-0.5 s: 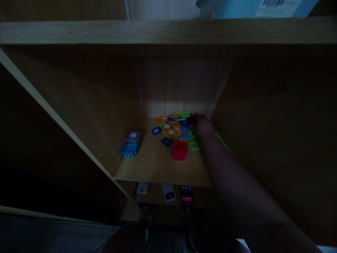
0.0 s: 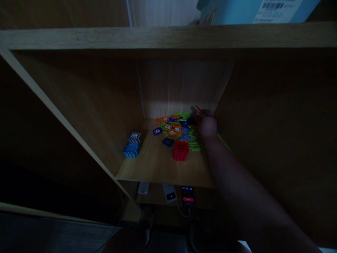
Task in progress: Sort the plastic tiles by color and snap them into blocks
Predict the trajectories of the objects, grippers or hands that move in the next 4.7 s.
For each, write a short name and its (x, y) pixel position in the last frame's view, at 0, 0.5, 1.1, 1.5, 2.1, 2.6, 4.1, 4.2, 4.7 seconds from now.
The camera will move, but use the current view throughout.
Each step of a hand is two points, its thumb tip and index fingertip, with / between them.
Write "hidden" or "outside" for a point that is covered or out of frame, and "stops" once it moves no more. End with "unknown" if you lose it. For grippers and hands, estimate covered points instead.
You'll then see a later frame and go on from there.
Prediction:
red square tile: (198, 110) (211, 106) (205, 136) (203, 140) (189, 144) (185, 142) (182, 145) stops
red window tile: hidden (202, 121) (200, 150) (200, 151) (196, 154) (202, 153) (198, 153) stops
right hand: (200, 118)/(196, 111) (210, 118)/(209, 113) (207, 143)/(204, 140) (205, 145)/(207, 140) (200, 151)/(194, 151) (191, 153)/(192, 141) (186, 152)/(190, 141) (187, 152)/(191, 140) (197, 154)/(202, 146)

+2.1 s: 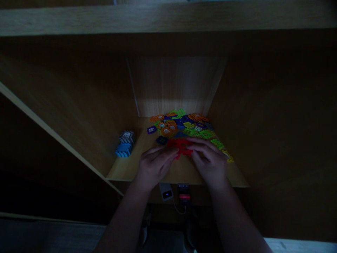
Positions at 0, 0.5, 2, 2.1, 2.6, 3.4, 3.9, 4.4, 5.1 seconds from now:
red window tile: (189, 152) (194, 150) (191, 151) (191, 151) (193, 148) (189, 140) (176, 143) stops
left hand: (174, 156)/(180, 152) (169, 152)/(174, 147) (167, 150)/(167, 138) (167, 150)/(167, 138) (164, 149)/(165, 138) (170, 150)/(171, 140) (169, 152)/(175, 148) (170, 151)/(164, 132) (171, 152)/(168, 135)
right hand: (191, 149)/(185, 149) (182, 151)/(183, 139) (179, 151)/(183, 138) (179, 150)/(183, 138) (190, 152)/(195, 144) (197, 138)/(195, 139) (181, 149)/(181, 144) (180, 147)/(183, 139) (179, 148)/(181, 140)

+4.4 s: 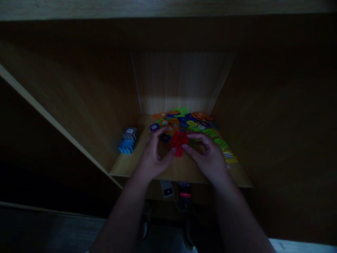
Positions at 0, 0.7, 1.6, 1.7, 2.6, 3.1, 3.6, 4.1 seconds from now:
left hand: (174, 149)/(168, 129) (175, 149)/(172, 133) (161, 138)/(162, 134) (158, 137)/(161, 136) (160, 137)/(163, 140) stops
right hand: (184, 145)/(187, 137) (182, 146)/(185, 138) (195, 136)/(191, 134) (193, 131)/(189, 130) (182, 125)/(182, 123) (184, 120)/(185, 121) (185, 121)/(184, 116) (190, 121)/(196, 116)

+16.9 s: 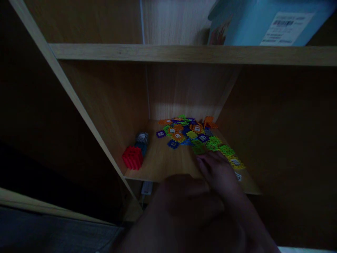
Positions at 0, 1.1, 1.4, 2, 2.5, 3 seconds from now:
small stack of green tiles: (199, 148) (188, 161) (189, 155) (186, 163) (183, 160) (183, 158)
right hand: (198, 160)/(197, 160) (195, 159)/(194, 156) (200, 155)/(203, 149) (200, 155)/(205, 151) (199, 155)/(200, 156) (212, 155)/(207, 148)

